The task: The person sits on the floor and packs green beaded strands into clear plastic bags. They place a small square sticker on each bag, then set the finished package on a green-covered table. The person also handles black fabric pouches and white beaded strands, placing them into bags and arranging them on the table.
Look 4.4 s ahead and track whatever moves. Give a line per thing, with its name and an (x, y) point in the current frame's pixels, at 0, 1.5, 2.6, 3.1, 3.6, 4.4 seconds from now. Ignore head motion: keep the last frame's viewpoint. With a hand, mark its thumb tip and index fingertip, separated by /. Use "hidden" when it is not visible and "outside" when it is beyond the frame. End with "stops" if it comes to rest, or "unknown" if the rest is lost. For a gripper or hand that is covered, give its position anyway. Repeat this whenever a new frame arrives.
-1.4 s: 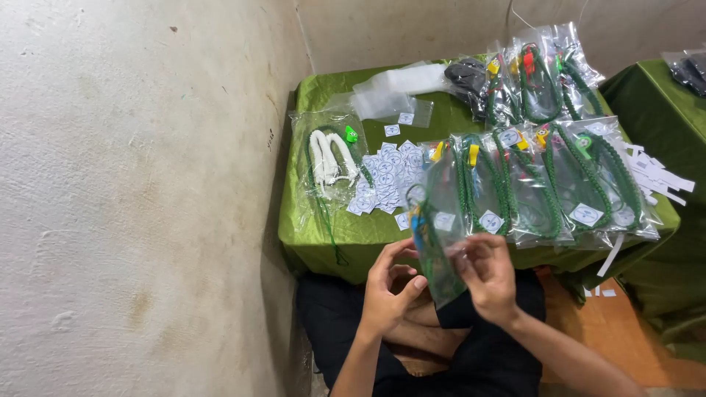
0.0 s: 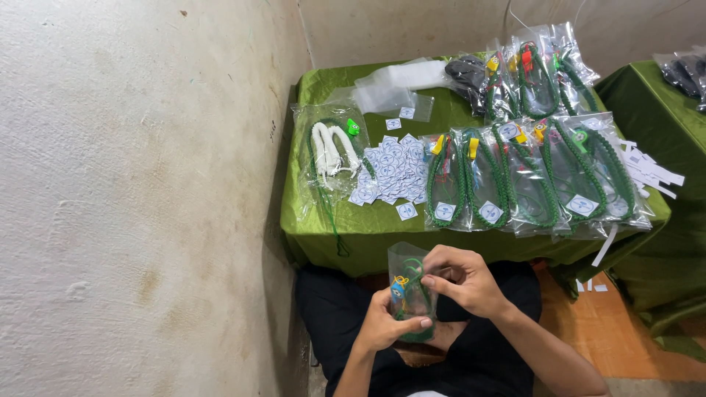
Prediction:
bagged green cord with blue whistle: (410, 292) (418, 304) (409, 298) (410, 299) (403, 292) (411, 287)
small square logo label: hidden hidden (414, 249) (420, 278) (417, 275) (423, 290)
left hand: (426, 323)/(421, 300) (430, 333)/(434, 315) (424, 324)/(427, 307) (426, 323)/(427, 307) (425, 317)/(425, 298) (392, 285)/(395, 282)
right hand: (425, 283)/(424, 277) (396, 151)/(394, 145) (433, 247)/(421, 240) (427, 282)/(431, 277) (432, 274)/(423, 237) (438, 283)/(433, 270)

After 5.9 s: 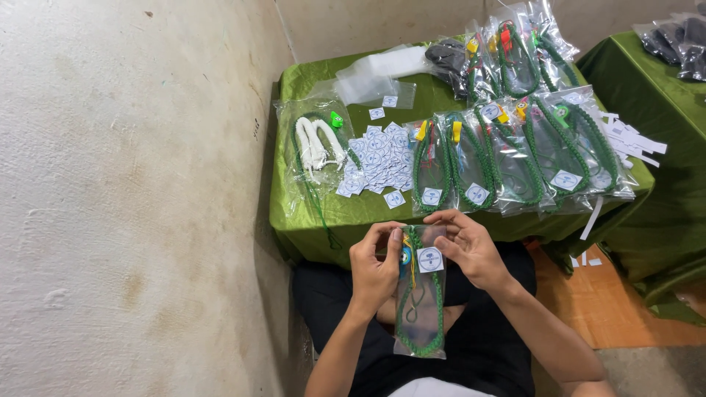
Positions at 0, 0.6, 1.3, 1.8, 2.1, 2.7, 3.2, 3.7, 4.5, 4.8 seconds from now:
bagged green cord with blue whistle: (420, 289) (484, 172) (475, 157) stops
bagged green cord with red whistle: (515, 54) (515, 54) (515, 54) (515, 54) (515, 54) (509, 39) outside (382, 153) (392, 284) (395, 290)
small square logo label: (430, 259) hidden hidden (477, 126) stops
left hand: (396, 230)/(406, 226) (435, 200)/(433, 180) (421, 300)/(425, 297) (416, 299)/(421, 297) (413, 299)/(417, 295) (410, 296)/(414, 291) (410, 286)/(413, 281) (371, 245)/(365, 215) (401, 282)/(405, 264) (411, 301)/(409, 276)
right hand: (436, 240)/(429, 221) (473, 116)/(482, 113) (469, 118)/(481, 111) (504, 75)/(505, 74) (542, 72)/(549, 61) (542, 71)/(542, 66) (530, 24)/(541, 15) (424, 214)/(429, 202) (385, 153)/(384, 145) (382, 160)/(379, 147)

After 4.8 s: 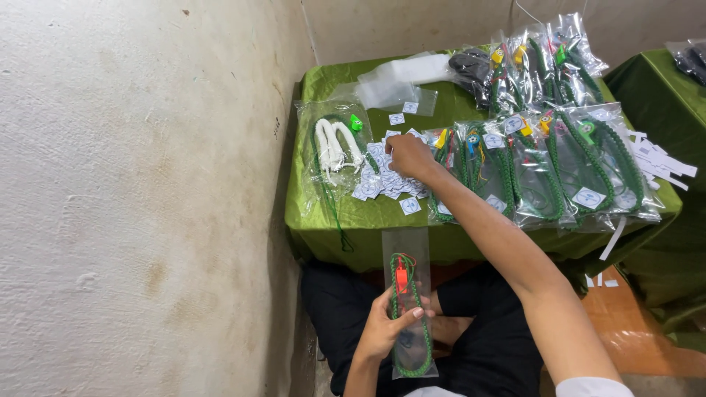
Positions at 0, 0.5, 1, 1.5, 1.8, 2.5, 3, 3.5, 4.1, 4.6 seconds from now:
bagged green cord with red whistle: (409, 303) (411, 303) (415, 306) (410, 305) (406, 302) (419, 281) (421, 270) (423, 271) (421, 296) (451, 203)
small square logo label: hidden (392, 197) (415, 257) (409, 311) (417, 324) hidden hidden hidden (410, 334) (448, 256)
left hand: (421, 313)/(418, 287) (424, 317)/(421, 288) (427, 321)/(425, 294) (422, 317)/(417, 288) (418, 311)/(416, 284) (395, 270)/(379, 269) (404, 277)/(403, 263) (403, 277)/(405, 258) (414, 257)/(410, 252) (448, 207)/(438, 182)
right hand: (394, 168)/(392, 154) (400, 198)/(396, 185) (421, 248)/(416, 242) (411, 252)/(402, 248) (421, 269)/(406, 227) (439, 272)/(432, 271) (446, 274)/(437, 262) (450, 271)/(444, 259) (439, 283)/(447, 246) (449, 146)/(453, 136)

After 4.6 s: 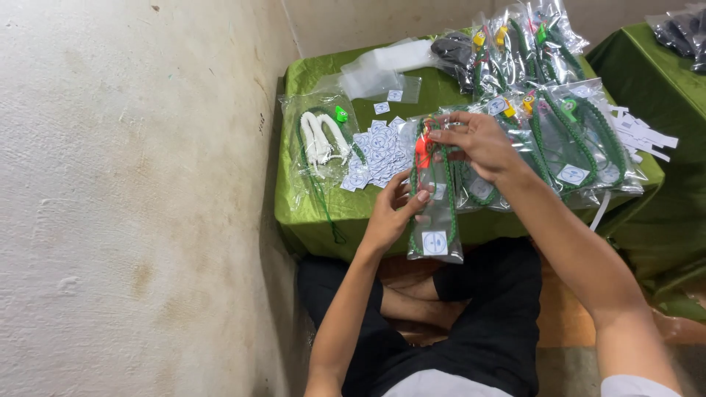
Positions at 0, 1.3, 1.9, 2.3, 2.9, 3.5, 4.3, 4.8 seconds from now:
bagged green cord with red whistle: (434, 190) (427, 145) stops
bagged green cord with green whistle: (557, 54) (553, 60) (562, 35) (591, 0) (411, 252) (398, 267) (397, 285) (399, 305)
small square logo label: (435, 243) (433, 188) stops
left hand: (430, 194)/(421, 170) (389, 259)/(394, 251) (404, 306)/(409, 305) (405, 297)/(411, 294) (412, 279)/(404, 248) (402, 274)/(398, 254) (401, 292)/(406, 271) (406, 313)/(411, 293)
right hand: (429, 133)/(434, 123) (573, 70)/(574, 67) (583, 62)/(588, 51) (572, 18)/outside (431, 293)/(416, 261) (427, 255)/(424, 245) (390, 153)/(389, 148) (384, 149)/(384, 139)

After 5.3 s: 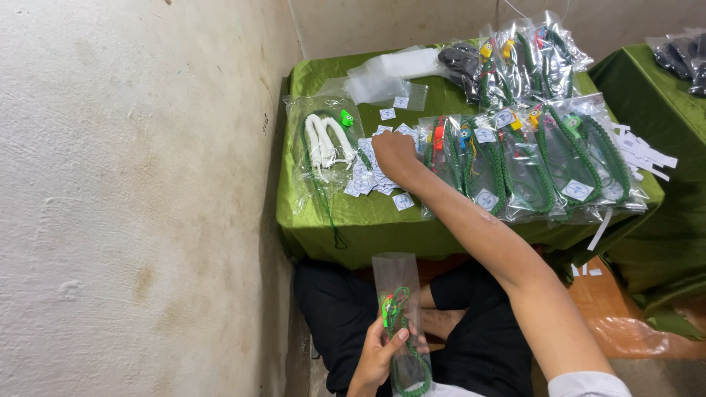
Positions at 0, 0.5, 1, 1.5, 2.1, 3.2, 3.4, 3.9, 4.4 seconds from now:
small square logo label: hidden hidden (384, 143) (381, 186) (398, 218) (409, 253) (409, 267) (404, 282) (403, 299)
left hand: (407, 331)/(410, 308) (408, 332)/(411, 318) (408, 332)/(411, 323) (408, 327)/(410, 303) (406, 315)/(409, 294) (411, 319)/(413, 299) (411, 318)/(414, 299) (411, 318)/(414, 303) (412, 321)/(416, 310)
right hand: (384, 149)/(385, 149) (380, 152)/(379, 148) (384, 159)/(378, 150) (387, 193)/(378, 190) (399, 233)/(392, 223) (410, 249)/(407, 244) (412, 261)/(405, 258) (404, 261)/(403, 277) (407, 284)/(402, 286)

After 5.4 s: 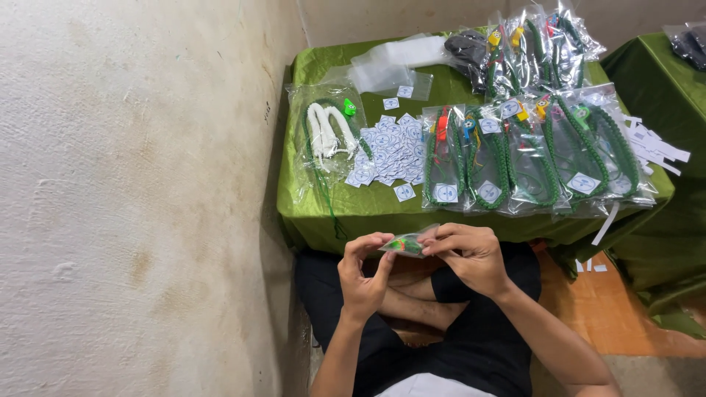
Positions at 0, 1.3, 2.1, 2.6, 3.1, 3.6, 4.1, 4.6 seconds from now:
bagged green cord with green whistle: (408, 244) (410, 236) (419, 263) (453, 262) (551, 243) (618, 143) (603, 149) (603, 149)
small square logo label: hidden (413, 238) (413, 237) (446, 231) (544, 191) (600, 94) (586, 101) (586, 101)
left hand: (395, 249)/(382, 242) (394, 232)/(400, 226) (391, 223)/(396, 224) (446, 246)/(434, 221) (474, 253)/(471, 220) (433, 307)/(436, 308) stops
right hand: (427, 244)/(425, 254) (437, 225)/(435, 223) (420, 244)/(423, 226) (449, 247)/(455, 225) (555, 212)/(560, 190) (606, 104)/(624, 95) (593, 88)/(626, 81) (565, 73)/(583, 61)

